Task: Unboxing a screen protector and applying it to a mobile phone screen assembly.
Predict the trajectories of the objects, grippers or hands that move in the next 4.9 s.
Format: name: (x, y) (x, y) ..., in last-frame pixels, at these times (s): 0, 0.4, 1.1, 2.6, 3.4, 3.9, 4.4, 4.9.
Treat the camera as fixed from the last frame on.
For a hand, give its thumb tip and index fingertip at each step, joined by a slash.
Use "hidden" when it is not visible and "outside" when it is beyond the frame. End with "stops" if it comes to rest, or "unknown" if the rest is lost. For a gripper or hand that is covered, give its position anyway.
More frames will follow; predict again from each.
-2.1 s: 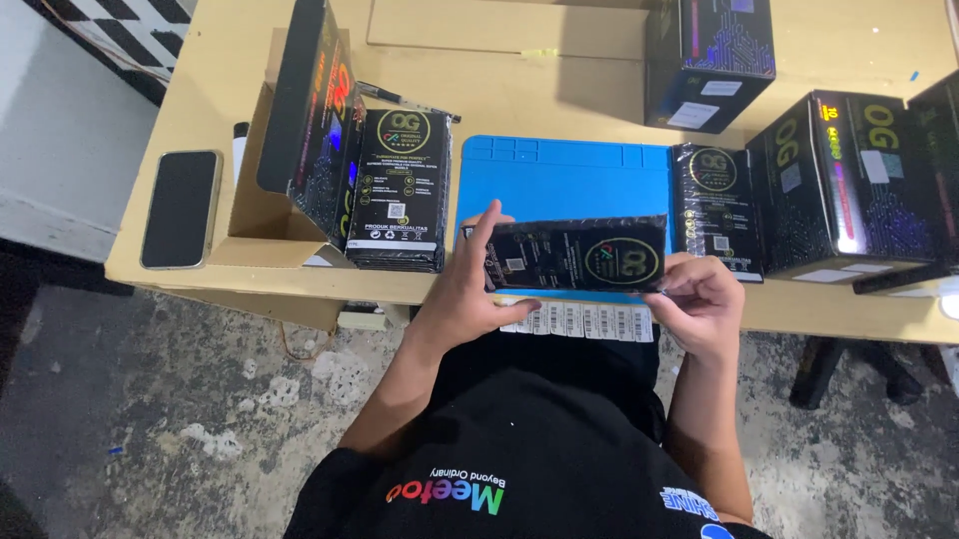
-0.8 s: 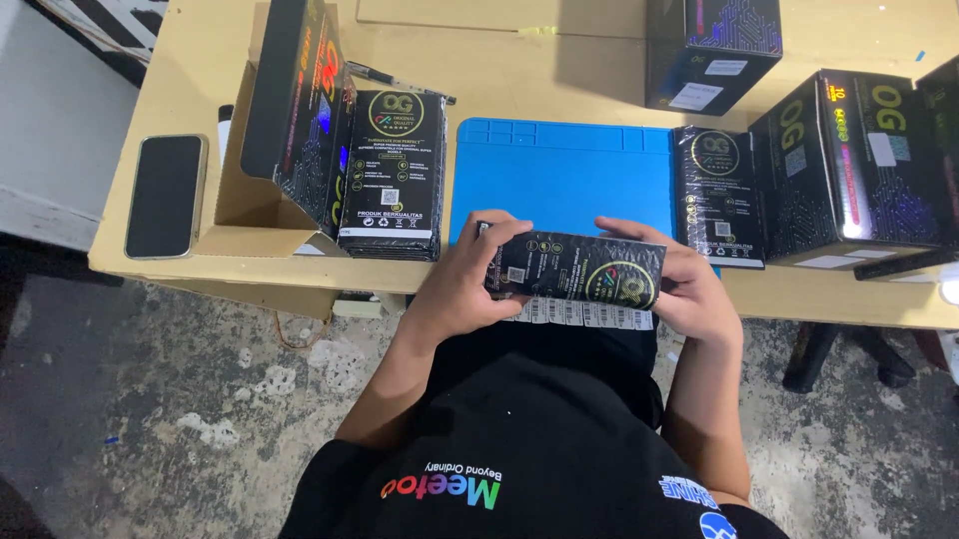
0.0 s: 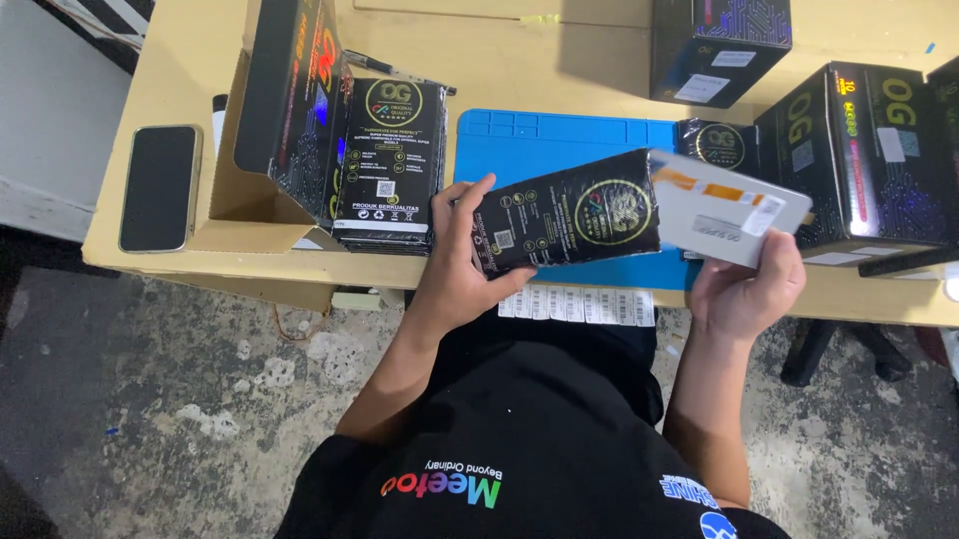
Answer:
black OG bubble pouch: (565, 214) (568, 198) (572, 198) (546, 201) stops
phone screen assembly with orange flex cable: (716, 208) (775, 183) (750, 187) (642, 294) (572, 219) (556, 207) (551, 202) (548, 204)
left hand: (531, 270)/(493, 183) (543, 264)/(489, 175) (524, 255)/(538, 251) (532, 288)/(551, 244) (542, 270)/(567, 216) (521, 245)/(554, 209) stops
right hand: (783, 239)/(748, 222) (812, 257)/(800, 225) (795, 250)/(771, 239) (709, 273)/(706, 307) (716, 276)/(694, 233) (696, 274)/(672, 252) (681, 271)/(662, 257) (657, 264)/(642, 255)

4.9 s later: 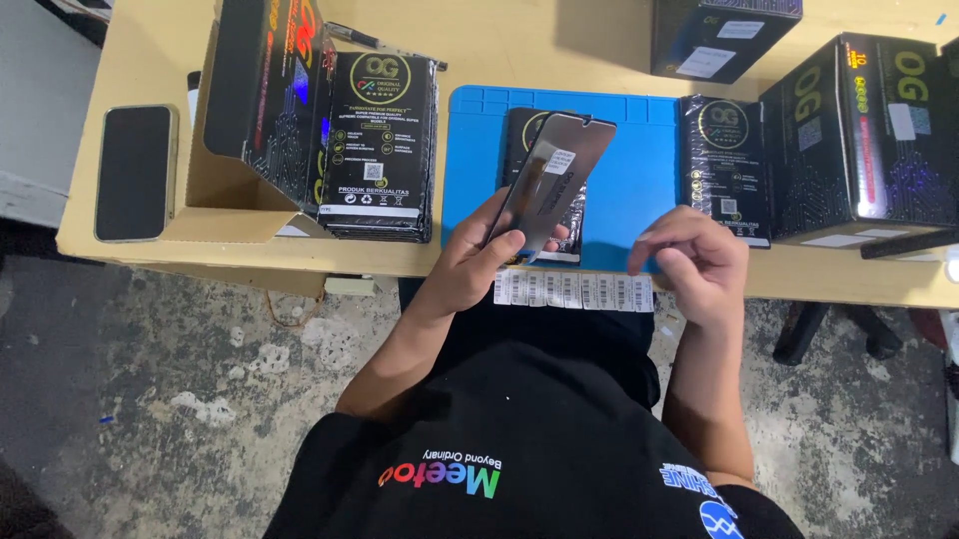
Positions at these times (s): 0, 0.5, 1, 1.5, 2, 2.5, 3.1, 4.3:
left hand: (521, 234)/(550, 194) (528, 234)/(553, 196) (530, 232)/(559, 197) (537, 230)/(563, 206) (535, 227)/(563, 207) (541, 228)/(566, 207) (538, 227)/(565, 214) (538, 228)/(561, 205)
right hand: (660, 248)/(644, 239) (563, 181)/(579, 210) (564, 162)/(566, 193) (567, 162)/(564, 196) (569, 159)/(564, 196) (570, 159)/(563, 186) (559, 181)/(562, 191) (559, 171)/(559, 184)

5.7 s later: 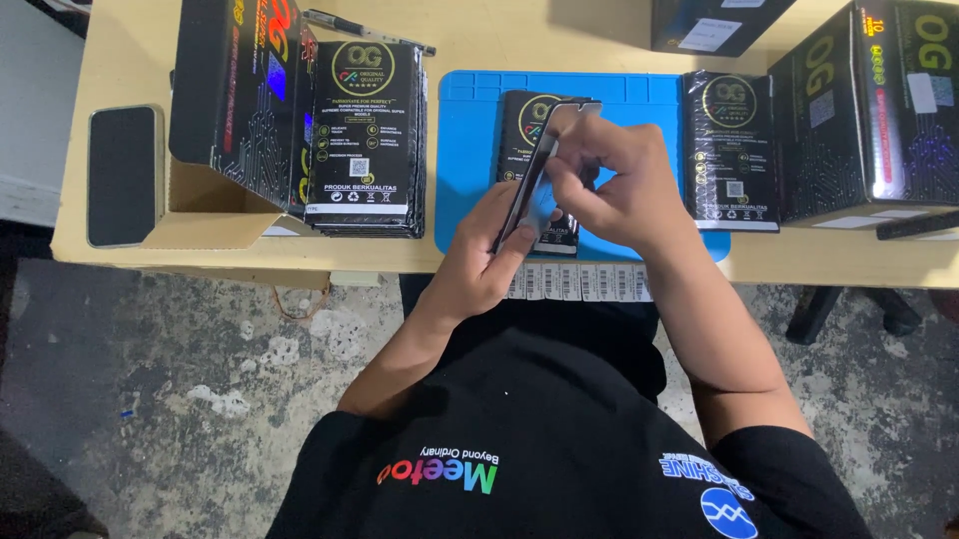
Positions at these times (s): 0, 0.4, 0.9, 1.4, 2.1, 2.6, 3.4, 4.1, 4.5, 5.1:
phone screen assembly with orange flex cable: (541, 177) (541, 176) (543, 178) (544, 179) (535, 178) (538, 178) (537, 180) (535, 182) (537, 183) (526, 164)
left hand: (534, 224)/(561, 193) (536, 226)/(560, 194) (533, 223)/(561, 194) (525, 221)/(562, 199) (518, 219)/(561, 208) (519, 222)/(562, 199) (517, 235)/(548, 201) (531, 247)/(561, 197) (532, 248)/(549, 194) (503, 250)/(518, 168)
right hand: (557, 161)/(562, 174) (559, 162)/(566, 176) (573, 158)/(578, 172) (577, 158)/(577, 172) (553, 171)/(545, 152) (553, 174)/(536, 151) (554, 172)/(552, 141) (553, 182)/(543, 156) (555, 192)/(545, 159) (573, 340)/(522, 292)

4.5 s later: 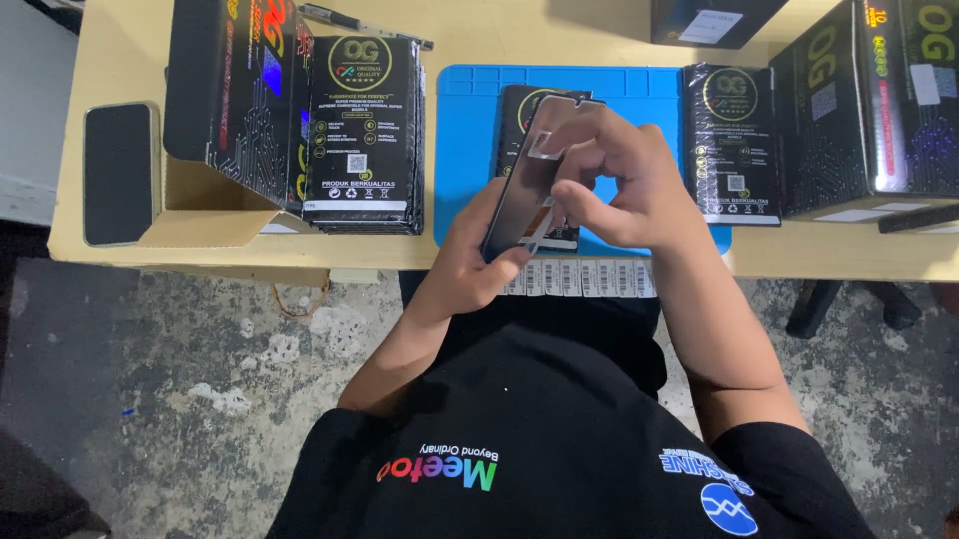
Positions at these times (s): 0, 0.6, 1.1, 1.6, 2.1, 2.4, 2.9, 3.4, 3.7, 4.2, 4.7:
phone screen assembly with orange flex cable: (535, 177) (523, 158) (511, 156) (503, 159) (508, 160) (506, 161) (506, 159) (505, 156) (505, 153) (507, 156) (514, 162)
left hand: (530, 243)/(547, 188) (501, 246)/(515, 162) (495, 270)/(506, 155) (500, 285)/(499, 156) (486, 275)/(479, 159) (494, 277)/(505, 153) (484, 267)/(506, 148) (488, 252)/(497, 147) (489, 248)/(490, 146) (512, 277)/(513, 157) (524, 292)/(513, 162)
right hand: (553, 186)/(543, 152) (572, 335)/(521, 287) (530, 365)/(496, 294) (539, 343)/(506, 277) (541, 330)/(508, 271) (549, 321)/(518, 272) (540, 330)/(507, 273) (526, 347)/(489, 309) (527, 372)/(490, 352) (538, 354)/(522, 300) (539, 322)/(533, 272)

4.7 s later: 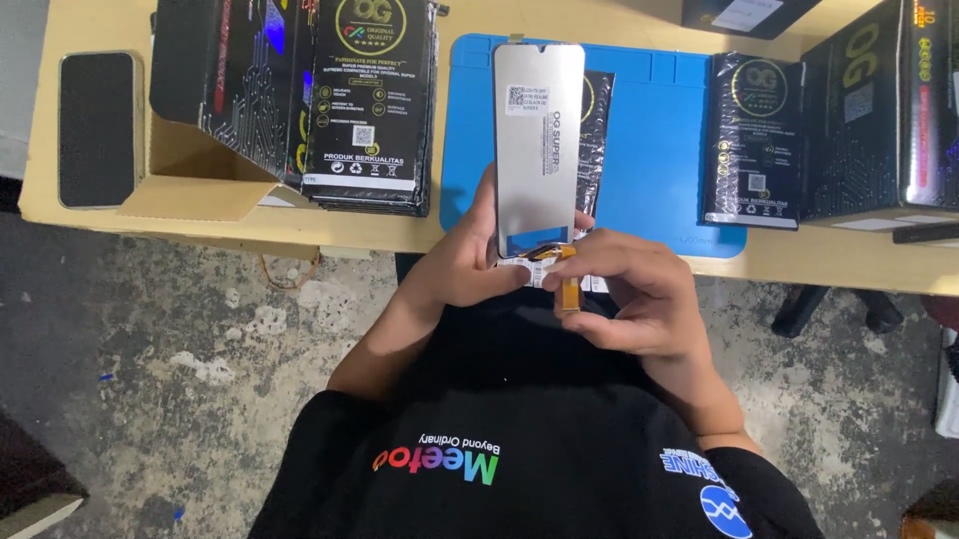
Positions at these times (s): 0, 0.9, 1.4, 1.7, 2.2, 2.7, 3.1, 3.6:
left hand: (536, 287)/(534, 147) (541, 269)/(539, 151) (530, 234)/(531, 142) (521, 231)/(523, 142) (519, 220)/(519, 128) (522, 232)/(524, 137) (522, 238)/(517, 139) (535, 226)/(526, 131)
right hand: (554, 322)/(552, 269) (547, 303)/(551, 268) (564, 264)/(569, 211) (512, 266)/(581, 157) (508, 246)/(621, 134) (522, 252)/(607, 136) (537, 253)/(596, 142) (502, 236)/(578, 143)

